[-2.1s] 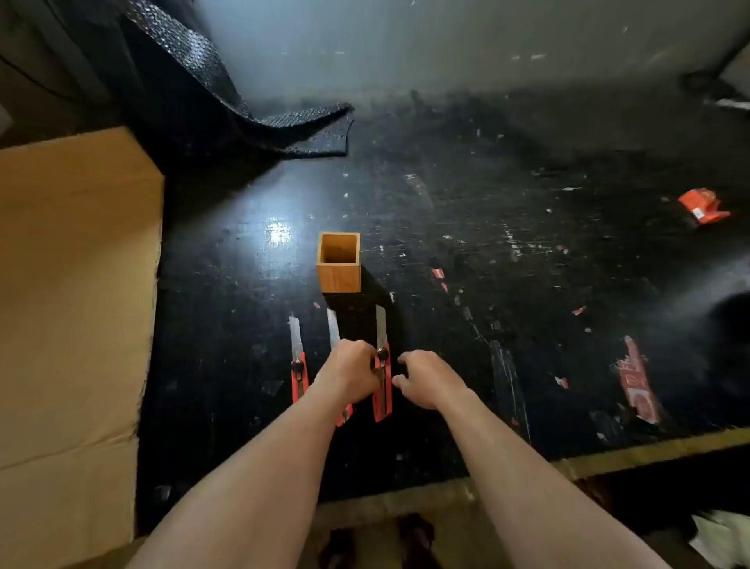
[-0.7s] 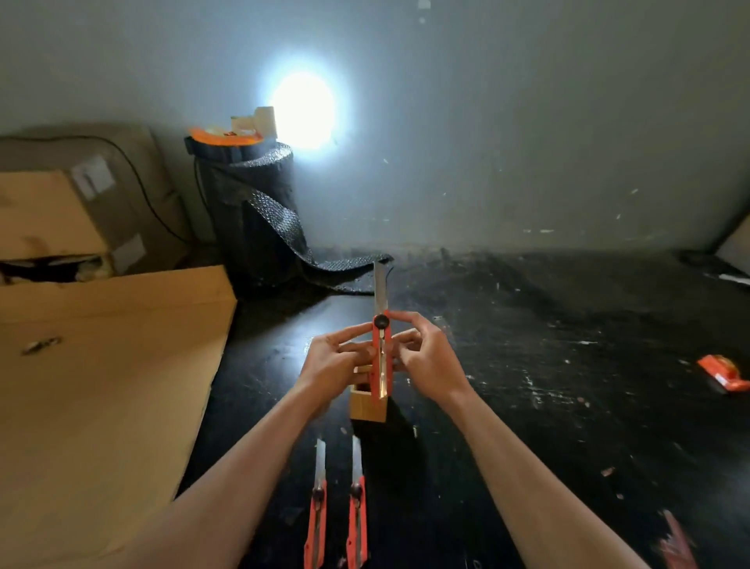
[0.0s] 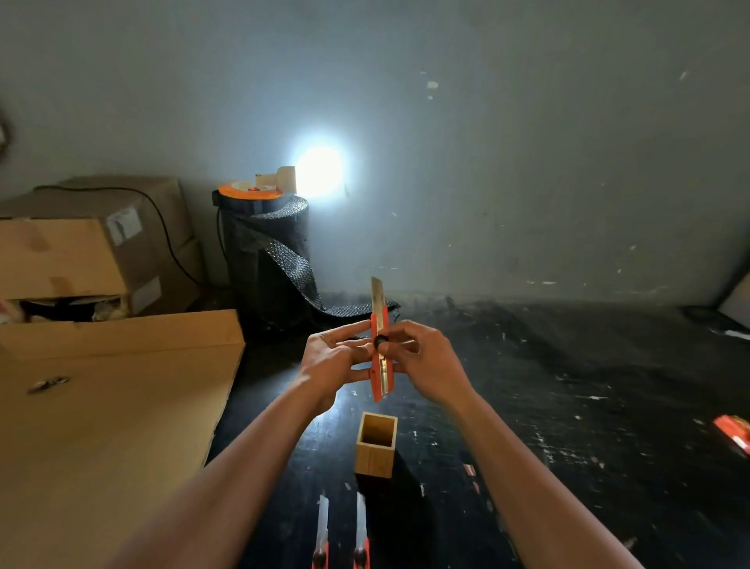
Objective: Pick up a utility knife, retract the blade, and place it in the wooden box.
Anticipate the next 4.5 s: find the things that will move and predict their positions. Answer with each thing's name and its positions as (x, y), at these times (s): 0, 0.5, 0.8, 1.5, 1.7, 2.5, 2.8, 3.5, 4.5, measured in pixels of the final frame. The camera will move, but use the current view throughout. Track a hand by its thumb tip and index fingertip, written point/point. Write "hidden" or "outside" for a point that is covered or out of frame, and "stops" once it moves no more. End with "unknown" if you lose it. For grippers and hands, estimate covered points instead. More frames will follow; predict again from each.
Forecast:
red utility knife: (381, 346) (376, 339) (375, 337) (380, 328) (381, 327) (378, 342) (385, 363) (382, 406) (388, 420)
left hand: (373, 351)/(377, 327) (368, 342)/(370, 319) (370, 337)/(371, 314) (373, 329)/(374, 305) (374, 327)/(377, 304) (370, 345)/(376, 315) (377, 372)/(382, 344) (378, 451)/(365, 404) (369, 464)/(349, 426)
right hand: (382, 341)/(378, 331) (376, 362)/(374, 352) (378, 366)/(374, 345) (379, 357)/(376, 339) (376, 351)/(384, 340) (375, 356)/(382, 348) (386, 350)/(390, 328) (386, 398)/(386, 396) (398, 431)/(401, 413)

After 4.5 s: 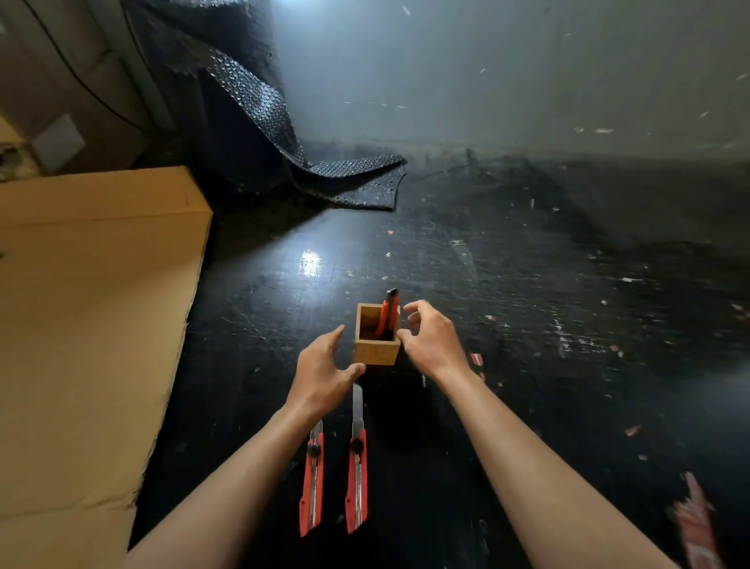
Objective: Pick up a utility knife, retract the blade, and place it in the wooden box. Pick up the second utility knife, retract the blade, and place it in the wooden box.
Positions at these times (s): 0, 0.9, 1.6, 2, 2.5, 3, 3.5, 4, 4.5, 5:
red utility knife: (356, 467) (366, 488) (404, 338) (441, 242) (426, 202) (440, 198) (433, 193) (426, 192) (411, 212) (400, 264)
left hand: (365, 366)/(341, 322) (359, 470)/(364, 446) (378, 330)/(389, 288) (401, 253)/(408, 202) (395, 202)/(403, 149) (401, 205)/(414, 146) (402, 199)/(408, 140) (398, 202)/(402, 146) (385, 226)/(394, 175) (377, 266)/(371, 243)
right hand: (401, 330)/(405, 310) (373, 481)/(373, 462) (408, 329)/(407, 307) (435, 201)/(421, 169) (413, 233)/(408, 219) (410, 245)/(423, 222) (416, 249)/(408, 212) (423, 244)/(407, 216) (401, 254)/(407, 236) (406, 244)/(402, 225)

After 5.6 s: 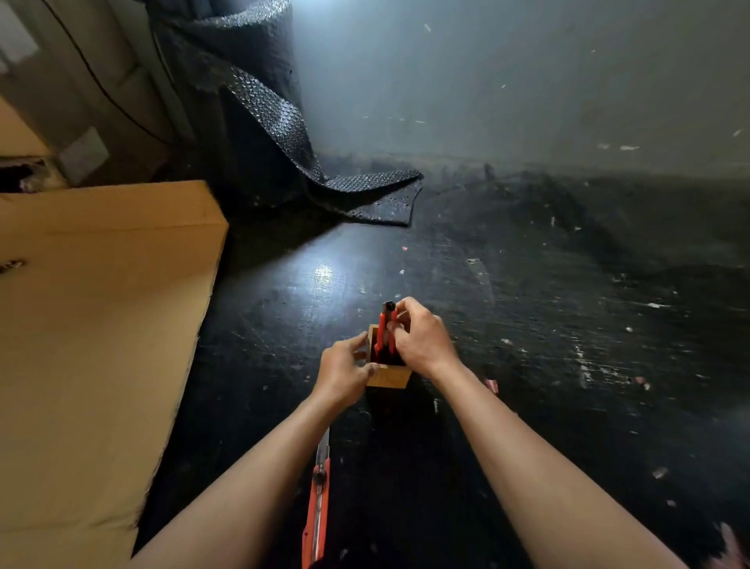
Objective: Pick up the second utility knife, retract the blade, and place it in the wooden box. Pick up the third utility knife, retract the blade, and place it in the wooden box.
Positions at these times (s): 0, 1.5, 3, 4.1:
red utility knife: (318, 500) (298, 531) (465, 305) (461, 310)
left hand: (384, 367)/(374, 330) (308, 523)/(308, 496) (415, 311)/(439, 257) (412, 307)/(442, 257)
right hand: (393, 321)/(391, 319) (310, 535)/(305, 507) (448, 254)/(439, 229) (435, 299)/(431, 281)

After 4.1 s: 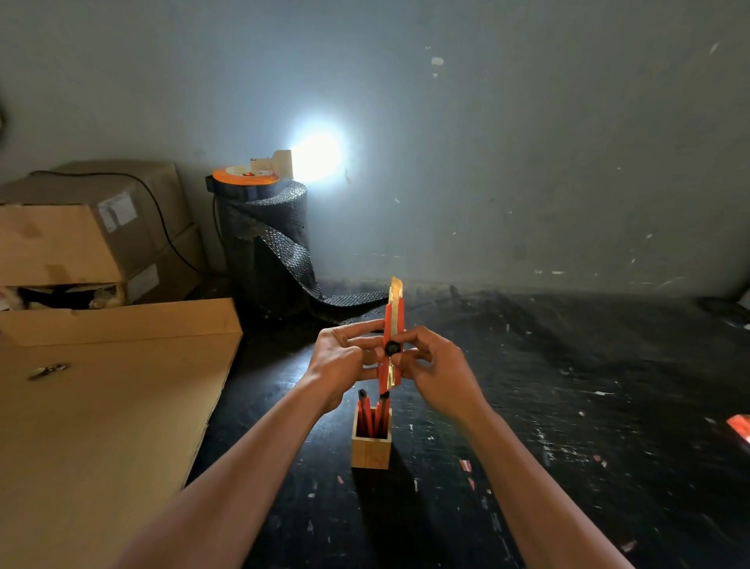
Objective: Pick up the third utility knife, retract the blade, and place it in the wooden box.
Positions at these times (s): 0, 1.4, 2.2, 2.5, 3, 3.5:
red utility knife: (393, 338) (385, 332) (384, 330) (385, 332) (385, 358) (382, 403)
left hand: (378, 360)/(394, 327) (378, 333)/(381, 311) (376, 331)/(378, 309) (375, 335)/(377, 313) (373, 363)/(373, 349) (370, 430)/(349, 402)
right hand: (392, 355)/(389, 343) (383, 364)/(381, 347) (385, 362)/(382, 347) (382, 365)/(382, 352) (389, 351)/(387, 342) (382, 396)/(383, 395)

